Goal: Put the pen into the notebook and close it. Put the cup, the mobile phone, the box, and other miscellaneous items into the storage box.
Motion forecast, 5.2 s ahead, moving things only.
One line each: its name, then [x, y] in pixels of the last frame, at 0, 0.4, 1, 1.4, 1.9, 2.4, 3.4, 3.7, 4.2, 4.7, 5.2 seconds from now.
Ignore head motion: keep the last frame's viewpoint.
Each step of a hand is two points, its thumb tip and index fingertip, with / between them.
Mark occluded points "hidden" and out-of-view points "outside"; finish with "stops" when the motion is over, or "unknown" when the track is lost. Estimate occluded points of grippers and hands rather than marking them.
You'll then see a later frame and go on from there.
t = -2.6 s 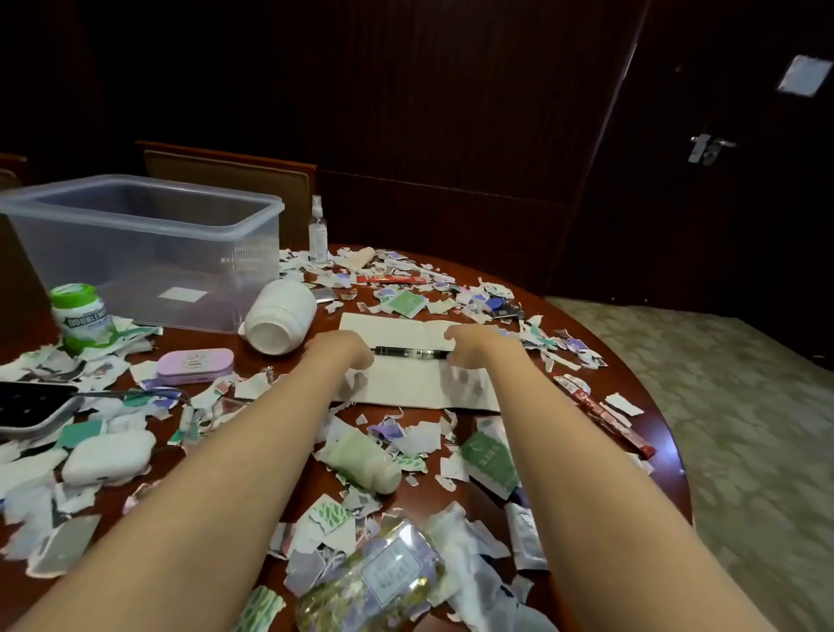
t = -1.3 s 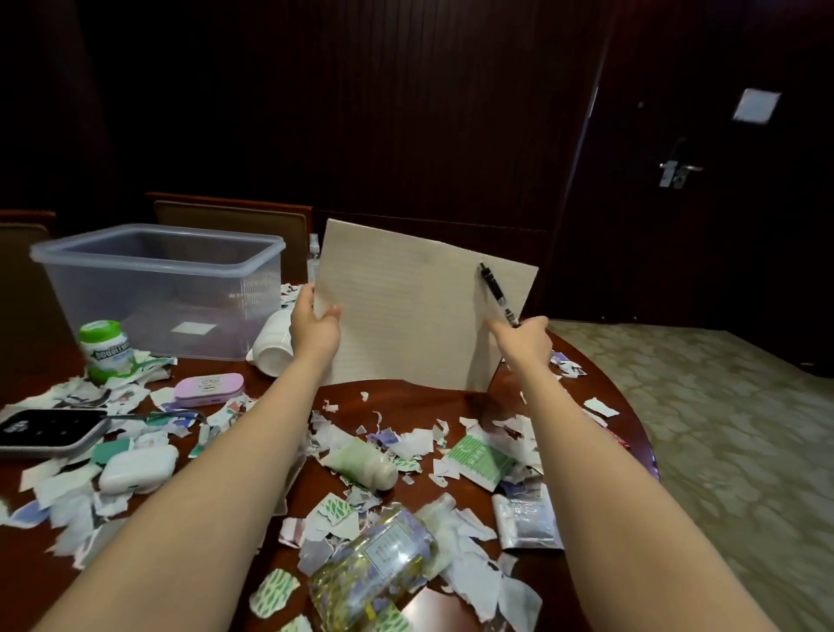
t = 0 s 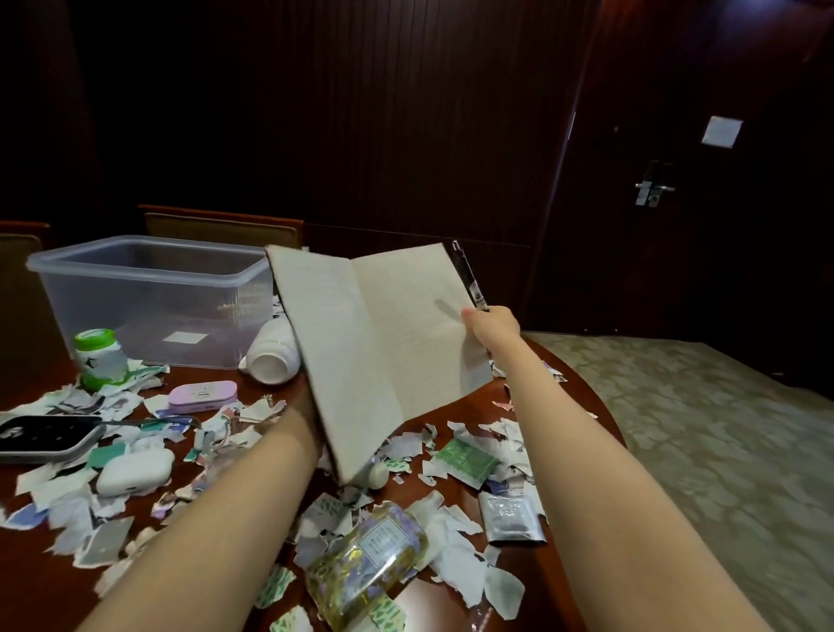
black-covered notebook: [378, 345] [370, 339] [407, 332] [442, 340] [584, 324] [574, 353] [511, 323] [564, 348] [560, 391] [542, 383] [561, 385]
black pen: [469, 276] [423, 315] hidden hidden hidden hidden hidden hidden hidden hidden hidden
right hand: [465, 308]/[465, 318] [444, 330]/[452, 308] [421, 352]/[421, 356] [473, 356]/[479, 349] [615, 339]/[600, 328] [599, 357]/[592, 346] [533, 336]/[526, 329] [597, 353]/[585, 345] [599, 408]/[598, 404] [576, 386]/[584, 375] [482, 346]/[483, 341]

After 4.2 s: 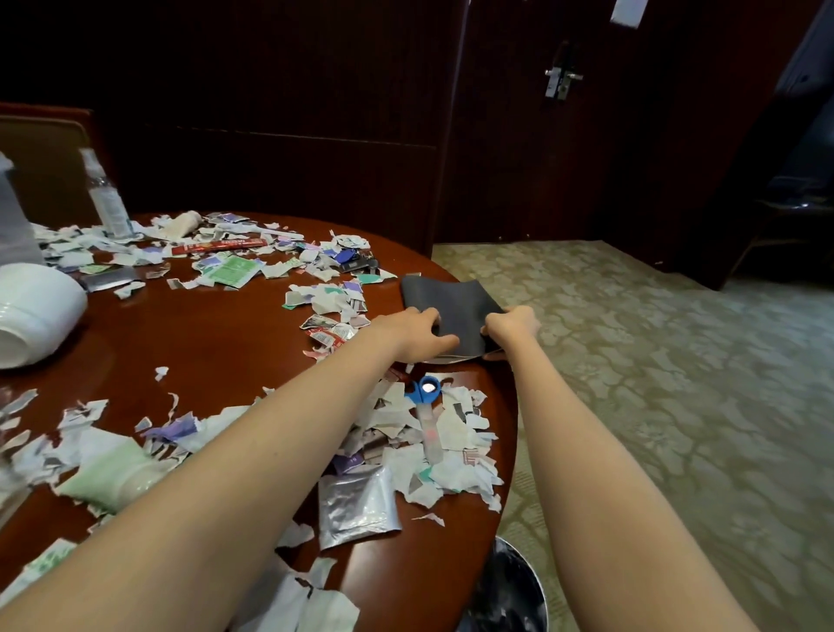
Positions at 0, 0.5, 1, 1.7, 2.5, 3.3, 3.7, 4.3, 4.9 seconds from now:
black-covered notebook: [451, 313] [431, 305] [452, 306] stops
white mug: [34, 313] [34, 313] [34, 313] [34, 313] [26, 313] outside outside outside outside
left hand: [458, 338]/[435, 320] [417, 325]/[406, 310] [246, 276]/[233, 263] outside [26, 266]/outside outside outside outside outside
right hand: [486, 330]/[485, 326] [460, 308]/[470, 293] [331, 273]/[337, 266] [124, 288]/[136, 276] [17, 300]/[42, 324] outside outside outside outside

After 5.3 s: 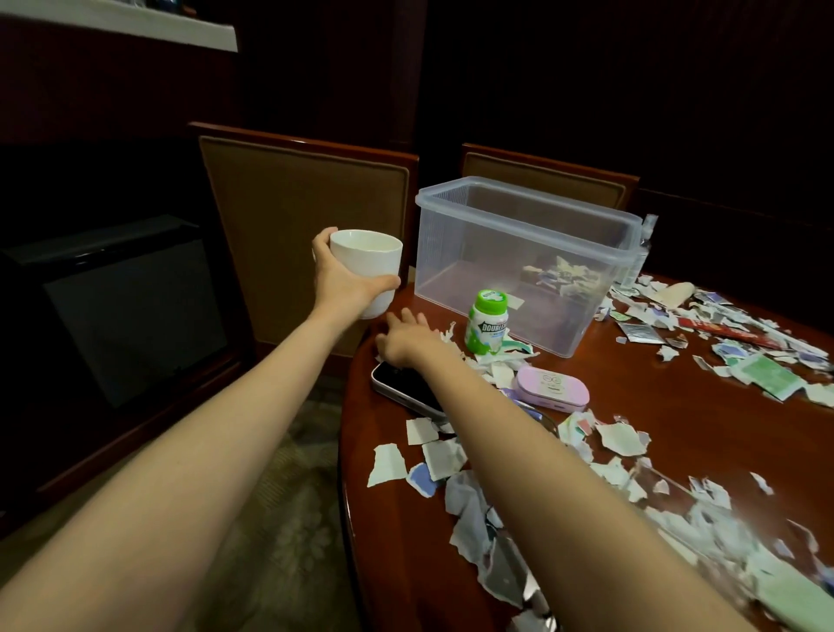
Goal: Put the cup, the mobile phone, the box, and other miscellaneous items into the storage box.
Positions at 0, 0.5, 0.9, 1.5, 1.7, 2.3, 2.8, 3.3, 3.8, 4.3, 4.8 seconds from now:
white mug: [365, 270] [407, 295] [409, 299] [422, 305] [422, 309] [419, 301] stops
black phone with white rim: [405, 388] [405, 388] [405, 388] [405, 388] [405, 388] [466, 425] [476, 417] [494, 415] [570, 291] [610, 159] [554, 107]
pink tin box: [551, 388] [551, 388] [551, 388] [551, 388] [551, 388] [537, 386] [535, 379] [575, 377] [605, 286] [655, 183] [614, 159]
left hand: [394, 274]/[335, 225] [433, 303]/[378, 257] [439, 314]/[381, 265] [427, 314]/[389, 269] [413, 311]/[389, 279] [438, 428]/[468, 384] [449, 426]/[475, 374] [474, 436]/[480, 368] [551, 329]/[544, 273] [590, 238]/[559, 205] [572, 170]/[529, 165]
right hand: [380, 337]/[393, 310] [417, 353]/[427, 327] [426, 347]/[434, 352] [472, 338]/[484, 357] [508, 352]/[515, 371] [557, 397]/[549, 362] [550, 397]/[551, 383] [574, 406]/[587, 357] [600, 306]/[615, 274] [648, 200]/[663, 181] [608, 190]/[609, 163]

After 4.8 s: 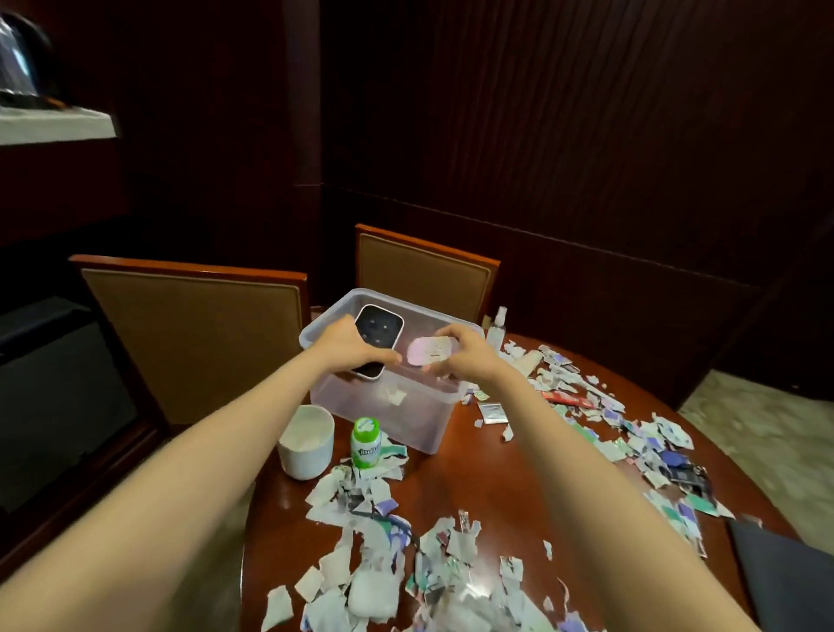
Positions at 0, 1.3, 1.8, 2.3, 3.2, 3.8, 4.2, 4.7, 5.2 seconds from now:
black phone with white rim: [375, 336] [351, 342] [331, 386] [323, 386] stops
pink tin box: [429, 351] [360, 331] [335, 374] [323, 373] stops
green and white gum bottle: [366, 443] [366, 443] [366, 443] [366, 443] [366, 443] [366, 443] [366, 457] [382, 429] [374, 351]
white earbud case with strap: [374, 593] [374, 593] [374, 593] [374, 593] [374, 593] [374, 593] [377, 598] [397, 574] [413, 406]
left hand: [401, 358]/[377, 339] [372, 321]/[368, 327] [339, 362]/[343, 368] [333, 365]/[349, 378] [402, 342]/[390, 349] [367, 444]/[384, 423] [369, 453]/[392, 427] [385, 445]/[404, 416] [396, 358]/[403, 336]
right hand: [427, 374]/[433, 340] [360, 321]/[378, 322] [350, 365]/[349, 371] [358, 365]/[362, 369] [406, 356]/[402, 361] [394, 439]/[385, 441] [365, 593]/[372, 566] [385, 577]/[403, 573] [406, 401]/[414, 406]

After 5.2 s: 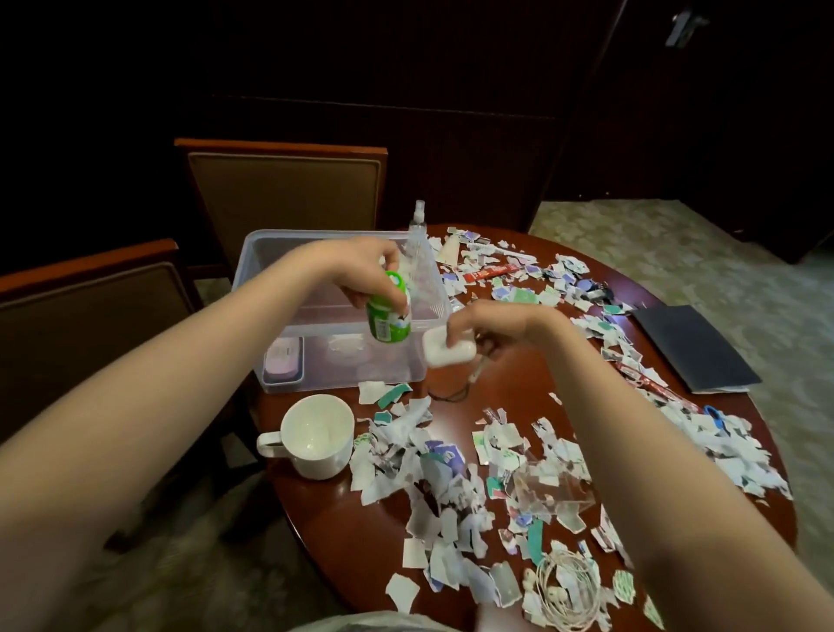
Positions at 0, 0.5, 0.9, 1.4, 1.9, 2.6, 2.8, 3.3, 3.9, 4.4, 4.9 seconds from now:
green and white gum bottle: [388, 308] [300, 261] [284, 279] [286, 308] stops
white earbud case with strap: [448, 345] [351, 259] [312, 306] [295, 337] [279, 340] [283, 346] [279, 353] [275, 348] [276, 357] stops
left hand: [408, 304]/[397, 275] [318, 267]/[302, 235] [287, 281]/[284, 256] [275, 283]/[289, 281] [289, 292]/[299, 283] [291, 336]/[280, 333] [273, 330]/[268, 331] [253, 310]/[250, 313] [296, 292]/[306, 298] [413, 319]/[412, 330] [490, 394]/[490, 409]
right hand: [443, 345]/[450, 346] [349, 257]/[358, 259] [304, 298]/[323, 292] [300, 332]/[307, 331] [293, 343]/[295, 329] [317, 326]/[312, 313] [296, 317]/[292, 306] [278, 333]/[273, 327] [357, 276]/[354, 284] [442, 321]/[440, 328] [537, 393]/[534, 400]

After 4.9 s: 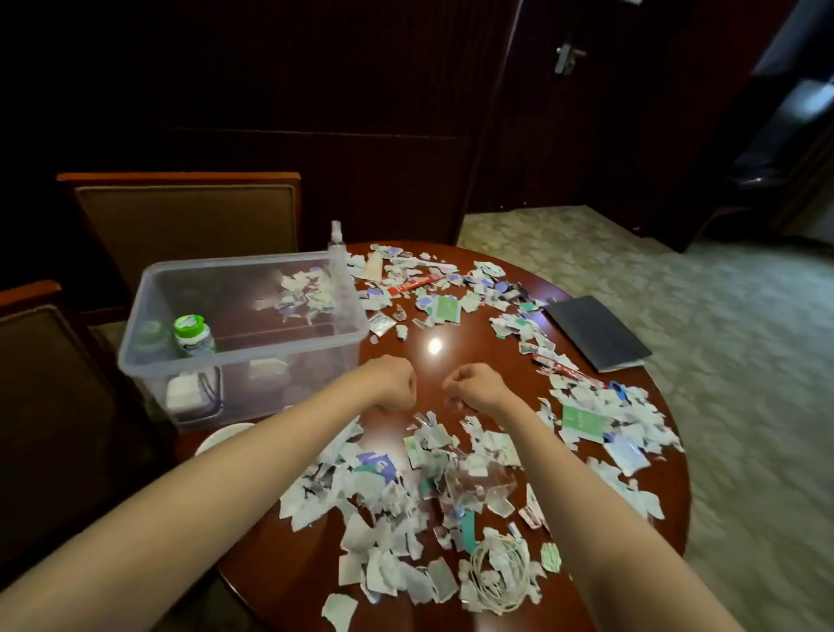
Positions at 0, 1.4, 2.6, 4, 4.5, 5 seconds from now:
small clear acrylic box: [474, 481] [446, 447] [334, 313] [245, 325] [232, 320] [232, 320]
coiled white wired earphones: [499, 571] [507, 550] [388, 281] [258, 263] [242, 264] [228, 293]
left hand: [405, 394]/[408, 408] [448, 467]/[437, 423] [352, 332]/[337, 297] [222, 316]/[229, 300] [255, 300]/[261, 278] [224, 301]/[229, 288]
right hand: [450, 386]/[446, 393] [496, 534]/[491, 524] [398, 270]/[390, 259] [285, 273]/[291, 261] [262, 277]/[266, 271] [249, 300]/[244, 295]

